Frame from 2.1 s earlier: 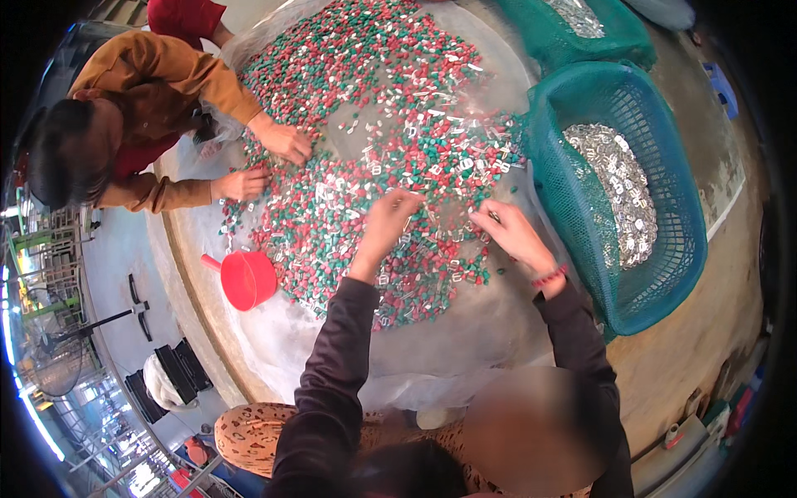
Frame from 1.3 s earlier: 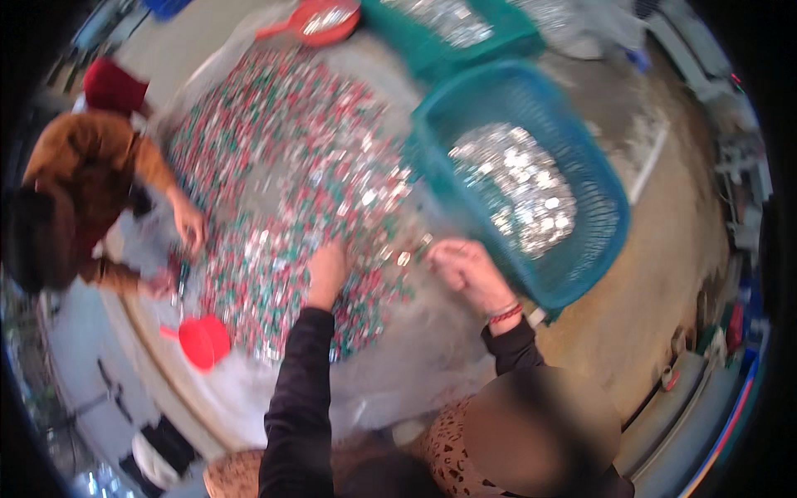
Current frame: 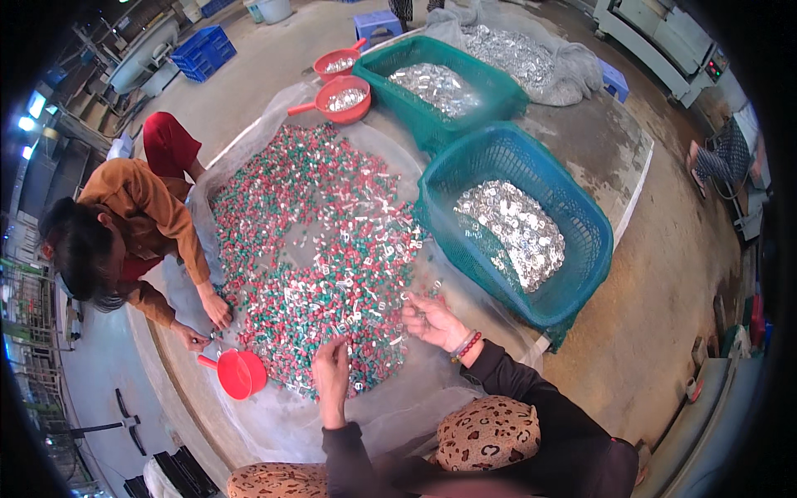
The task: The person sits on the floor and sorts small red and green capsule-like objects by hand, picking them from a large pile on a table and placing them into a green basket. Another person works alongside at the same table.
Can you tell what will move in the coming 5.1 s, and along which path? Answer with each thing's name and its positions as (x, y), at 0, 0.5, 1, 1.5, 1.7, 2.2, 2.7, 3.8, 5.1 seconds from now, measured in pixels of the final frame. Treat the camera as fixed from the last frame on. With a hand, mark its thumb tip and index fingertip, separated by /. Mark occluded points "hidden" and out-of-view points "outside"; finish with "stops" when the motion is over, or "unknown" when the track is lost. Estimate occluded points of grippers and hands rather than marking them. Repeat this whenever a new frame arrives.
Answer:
left hand: (344, 346)/(342, 339) (336, 355)/(332, 350) (366, 324)/(366, 317) (378, 291)/(381, 284) (375, 295)/(382, 287) (381, 300)/(379, 292) (341, 314)/(347, 314) (362, 326)/(368, 330) (398, 339)/(389, 338)
right hand: (412, 295)/(410, 305) (455, 116)/(430, 124) (411, 277)/(400, 265) (410, 296)/(411, 291) (413, 302)/(415, 296) (433, 290)/(422, 280) (415, 327)/(408, 319) (413, 348)/(415, 343) (429, 314)/(429, 317)

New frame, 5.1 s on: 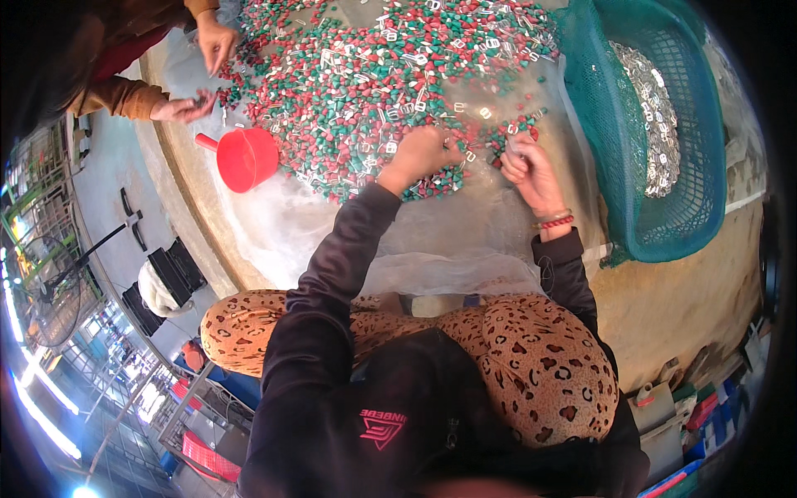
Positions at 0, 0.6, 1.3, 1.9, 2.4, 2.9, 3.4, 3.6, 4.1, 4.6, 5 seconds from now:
handful of small silver metal buckles: (519, 158) (527, 157) (537, 155) (533, 156) (516, 155) (481, 155) (372, 164) (393, 140) hidden hidden hidden
few small silver metal buckles: hidden hidden hidden hidden (362, 105) (346, 134) (332, 161) (327, 170) (342, 170) (357, 169) (370, 169)
left hand: (460, 156)/(448, 149) (456, 155)/(453, 157) (429, 130)/(431, 118) (430, 117)/(429, 112) (352, 97)/(361, 104) (377, 172)/(373, 176) (333, 156)/(341, 150) (310, 160)/(320, 151) (450, 149)/(443, 151) (438, 154)/(432, 154) (358, 170)/(374, 159)
right hand: (518, 146)/(515, 151) (460, 111)/(469, 113) (544, 143)/(537, 156) (522, 131)/(509, 135) (433, 174)/(429, 168) (471, 135)/(469, 145) (274, 124)/(366, 154) (358, 97)/(345, 111) (472, 158)/(478, 155) (459, 167)/(460, 159) (482, 142)/(479, 156)

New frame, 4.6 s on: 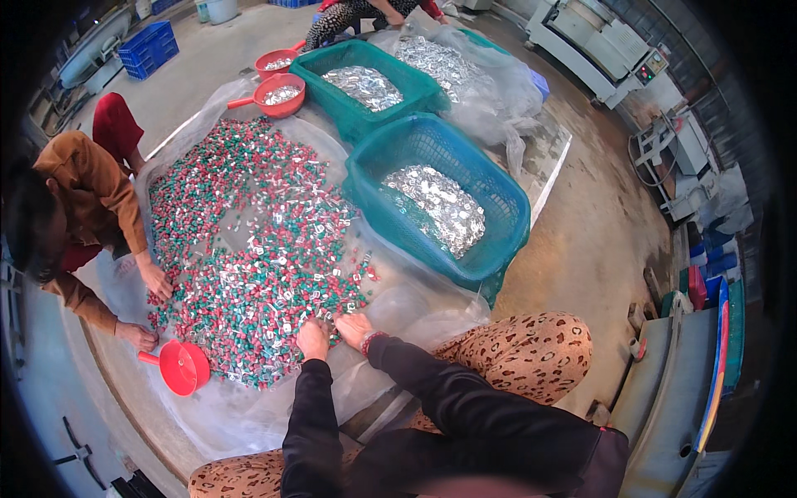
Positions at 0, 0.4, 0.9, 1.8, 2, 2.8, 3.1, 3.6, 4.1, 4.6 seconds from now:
handful of small silver metal buckles: hidden hidden (340, 280) (352, 295) (341, 285) (372, 276) (385, 264) (354, 310) (360, 316) hidden
left hand: (322, 323)/(319, 326) (270, 339)/(277, 329) (286, 290)/(299, 292) (308, 306)/(306, 304) (293, 299)/(286, 309) (308, 298)/(303, 295) (296, 305)/(295, 302) (322, 334)/(328, 330) (311, 341)/(305, 343) (311, 343)/(307, 343)
right hand: (342, 326)/(339, 320) (341, 294)/(344, 304) (334, 256)/(326, 271) (359, 271)/(350, 277) (348, 270)/(339, 268) (374, 247)/(368, 262) (394, 241)/(384, 255) (350, 293)/(347, 299) (369, 285)/(366, 305) (345, 311)/(345, 306)

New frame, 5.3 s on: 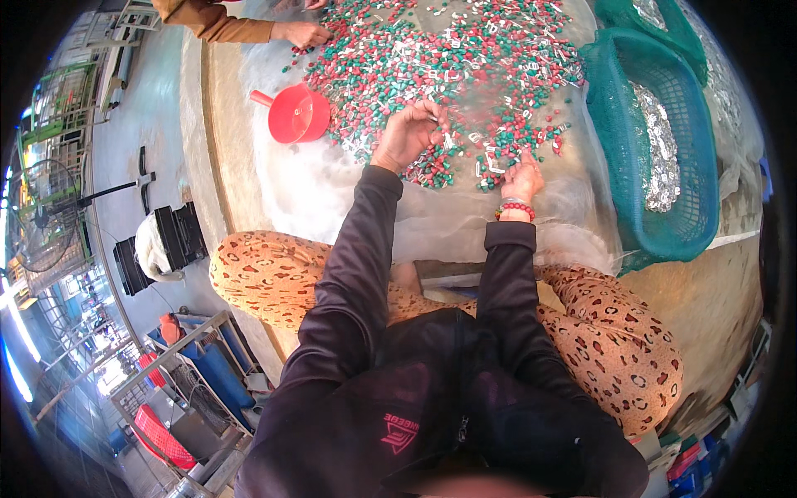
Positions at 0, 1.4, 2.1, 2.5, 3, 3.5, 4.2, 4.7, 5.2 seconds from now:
handful of small silver metal buckles: hidden hidden hidden hidden hidden hidden (556, 149) (595, 81) (622, 20)
left hand: (428, 106)/(435, 116) (452, 141)/(442, 139) (446, 156)/(444, 157) (439, 135)/(443, 138) (480, 168)/(469, 160) (452, 141)/(459, 143) (480, 162)/(477, 160) (503, 143)/(498, 134) (434, 86)/(440, 76)
right hand: (523, 150)/(523, 150) (487, 176)/(488, 176) (492, 171)/(492, 176) (469, 183)/(477, 181) (475, 187)/(480, 183) (477, 182)/(485, 179) (565, 129)/(556, 146) (505, 139)/(489, 128) (632, 20)/(618, 10)

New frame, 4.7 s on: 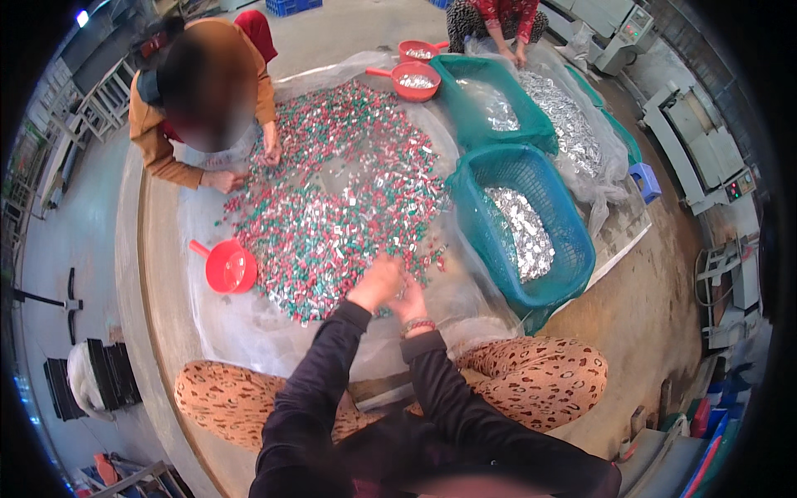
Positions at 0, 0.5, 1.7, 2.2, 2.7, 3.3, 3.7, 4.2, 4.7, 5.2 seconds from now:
handful of small silver metal buckles: (461, 202) (476, 144) hidden hidden hidden hidden hidden hidden hidden hidden
handful of small silver metal buckles: hidden hidden hidden hidden hidden hidden hidden hidden (392, 298) (400, 279)
left hand: (402, 274)/(396, 268) (345, 238)/(348, 229) (341, 315)/(328, 293) (361, 295)/(355, 275) (353, 273)/(336, 282) (333, 281)/(331, 273) (355, 281)/(349, 274) (338, 291)/(336, 285) (346, 293)/(348, 297) (362, 284)/(350, 284)
right hand: (403, 272)/(388, 266) (483, 141)/(474, 136) (350, 320)/(365, 297) (366, 296)/(368, 279) (396, 265)/(390, 262) (386, 269)/(386, 273) (401, 269)/(400, 259) (379, 283)/(380, 278) (387, 283)/(388, 282) (398, 263)/(394, 261)

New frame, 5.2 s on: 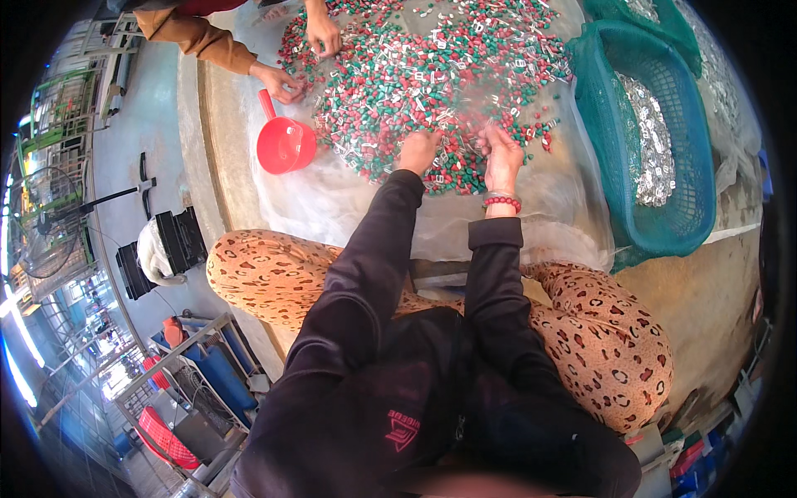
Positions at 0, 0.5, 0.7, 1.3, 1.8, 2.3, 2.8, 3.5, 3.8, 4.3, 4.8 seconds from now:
handful of small silver metal buckles: (488, 146) (549, 108) (544, 117) hidden hidden hidden hidden (518, 133) (535, 133) (532, 138) (530, 142)
left hand: (444, 142)/(431, 139) (428, 132)/(428, 136) (420, 121)/(426, 125) (429, 123)/(426, 127) (472, 129)/(474, 138) (409, 100)/(417, 106) (442, 143)/(445, 138) (404, 123)/(402, 115) (436, 126)/(432, 124) (436, 133)/(425, 140) (481, 110)/(483, 116)
right hand: (489, 127)/(485, 124) (567, 99)/(557, 89) (571, 100)/(551, 109) (475, 149)/(479, 151) (457, 168)/(461, 169) (468, 163)/(475, 159) (463, 172)/(468, 166) (530, 128)/(531, 123) (550, 120)/(547, 123) (486, 141)/(491, 138) (541, 144)/(535, 146)

